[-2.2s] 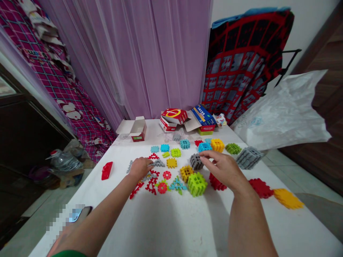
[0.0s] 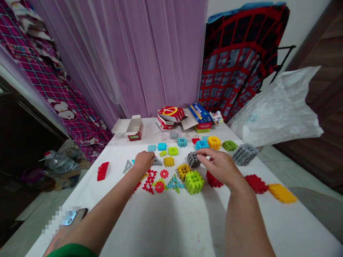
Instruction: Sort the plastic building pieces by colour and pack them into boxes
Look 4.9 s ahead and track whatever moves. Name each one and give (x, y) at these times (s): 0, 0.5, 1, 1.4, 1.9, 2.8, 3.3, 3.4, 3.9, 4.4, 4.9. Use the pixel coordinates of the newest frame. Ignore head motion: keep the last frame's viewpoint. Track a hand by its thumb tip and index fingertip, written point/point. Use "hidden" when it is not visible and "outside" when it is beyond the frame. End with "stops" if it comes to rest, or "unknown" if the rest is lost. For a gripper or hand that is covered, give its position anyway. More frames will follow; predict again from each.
grey triangle piece: (128, 166) (127, 166) (126, 165) (130, 168) (139, 166) (156, 162) stops
left hand: (156, 160)/(153, 155) (137, 160)/(135, 157) (128, 167)/(125, 165) (129, 169)/(127, 166) (133, 164)/(134, 165) (154, 164)/(154, 163) (153, 164)/(154, 163) (154, 164)/(153, 163) (156, 165)/(154, 162) (146, 158)/(146, 158) (148, 158)/(148, 153)

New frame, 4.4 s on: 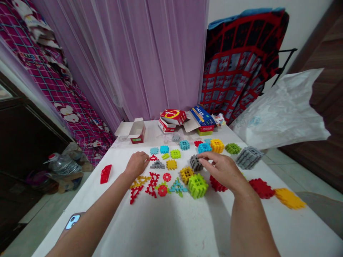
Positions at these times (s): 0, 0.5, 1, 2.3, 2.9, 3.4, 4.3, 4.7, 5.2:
yellow triangle piece: (135, 184) (135, 184) (135, 184) hidden (132, 191) (132, 185) (133, 179) (144, 178) (145, 179)
red triangle piece: (153, 158) (153, 158) (146, 156) (144, 170) stops
left hand: (149, 161)/(149, 161) (151, 161)/(150, 156) (145, 161)/(144, 156) (144, 182)/(141, 178) (129, 186)/(133, 184) (128, 187)/(131, 185) (129, 184)/(132, 182) (142, 181)/(140, 179) (144, 183)/(142, 177)
right hand: (201, 160)/(196, 159) (201, 160)/(196, 158) (200, 160)/(195, 159) (191, 170)/(187, 169) stops

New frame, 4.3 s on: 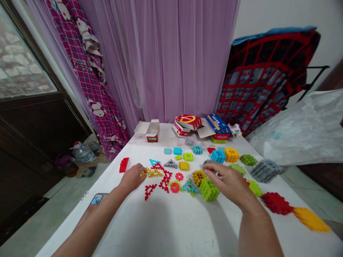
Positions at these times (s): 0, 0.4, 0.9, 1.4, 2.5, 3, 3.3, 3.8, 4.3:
yellow triangle piece: (148, 172) (158, 173) (158, 174) (155, 173) stops
red triangle piece: (150, 190) (150, 190) (150, 190) (150, 190) (160, 187) (166, 188) stops
left hand: (145, 175)/(147, 175) (156, 176)/(154, 173) (157, 177)/(156, 172) (154, 176)/(153, 173) (153, 189)/(158, 189) (162, 191)/(165, 192) (155, 182)/(155, 184) (144, 169)/(145, 172) (143, 167)/(146, 170)
right hand: (206, 170)/(201, 169) (208, 170)/(203, 169) (208, 170)/(203, 169) (208, 170)/(204, 168) (207, 170)/(202, 169) (206, 171)/(201, 169) (194, 177)/(189, 176) (175, 187)/(173, 189) (173, 188)/(173, 188)

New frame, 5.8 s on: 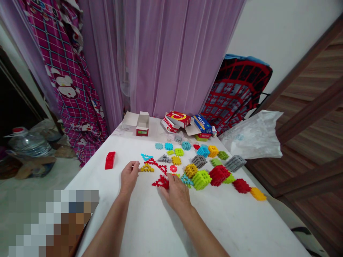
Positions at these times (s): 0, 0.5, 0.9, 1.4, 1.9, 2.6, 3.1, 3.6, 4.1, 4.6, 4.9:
right hand: (162, 186)/(166, 175) (166, 187)/(163, 177) (165, 189)/(156, 185) (162, 190)/(154, 181) (164, 186)/(162, 179) (162, 184)/(159, 180) (165, 179)/(162, 180) (166, 182)/(158, 179) (161, 186)/(167, 179) (167, 186)/(159, 174) (167, 186)/(157, 178)

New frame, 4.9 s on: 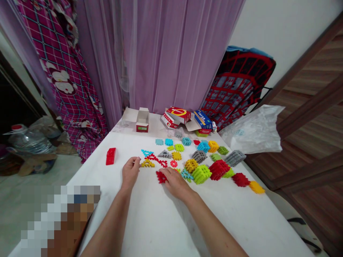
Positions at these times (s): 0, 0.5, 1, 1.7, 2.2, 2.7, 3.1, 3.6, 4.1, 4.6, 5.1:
red triangle piece: (161, 177) (164, 176) (164, 175) (165, 178) (163, 177) (175, 158) (189, 143) (187, 146) (188, 147) stops
red triangle piece: (162, 178) (165, 177) (164, 176) (165, 178) (164, 178) (176, 159) (189, 143) (187, 146) (188, 147) stops
right hand: (168, 180)/(157, 173) (169, 181)/(161, 171) (167, 181)/(162, 170) (170, 176)/(165, 177) (164, 177)/(164, 179) (175, 160)/(173, 159) (190, 145)/(188, 144) (190, 148)/(188, 147) (191, 150)/(188, 148) (190, 146)/(189, 145) (165, 162)/(164, 162)

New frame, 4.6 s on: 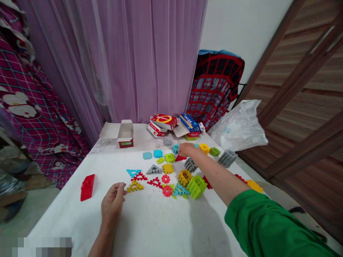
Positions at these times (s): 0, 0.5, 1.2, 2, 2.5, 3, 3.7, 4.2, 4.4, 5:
red triangle piece: (140, 176) (140, 176) (140, 176) (140, 176) (140, 176) (140, 176) (137, 178) (136, 177) (149, 163) (179, 155)
red triangle piece: (155, 183) (152, 183) (149, 190) (178, 151) (179, 156) stops
right hand: (181, 155)/(179, 154) (155, 181)/(154, 180) (153, 187)/(152, 186) (180, 153)/(178, 152) (183, 158)/(180, 156) (183, 158)/(180, 157) (141, 178)/(142, 177) (140, 180)/(140, 176) (155, 164)/(154, 163) (183, 156)/(181, 156)

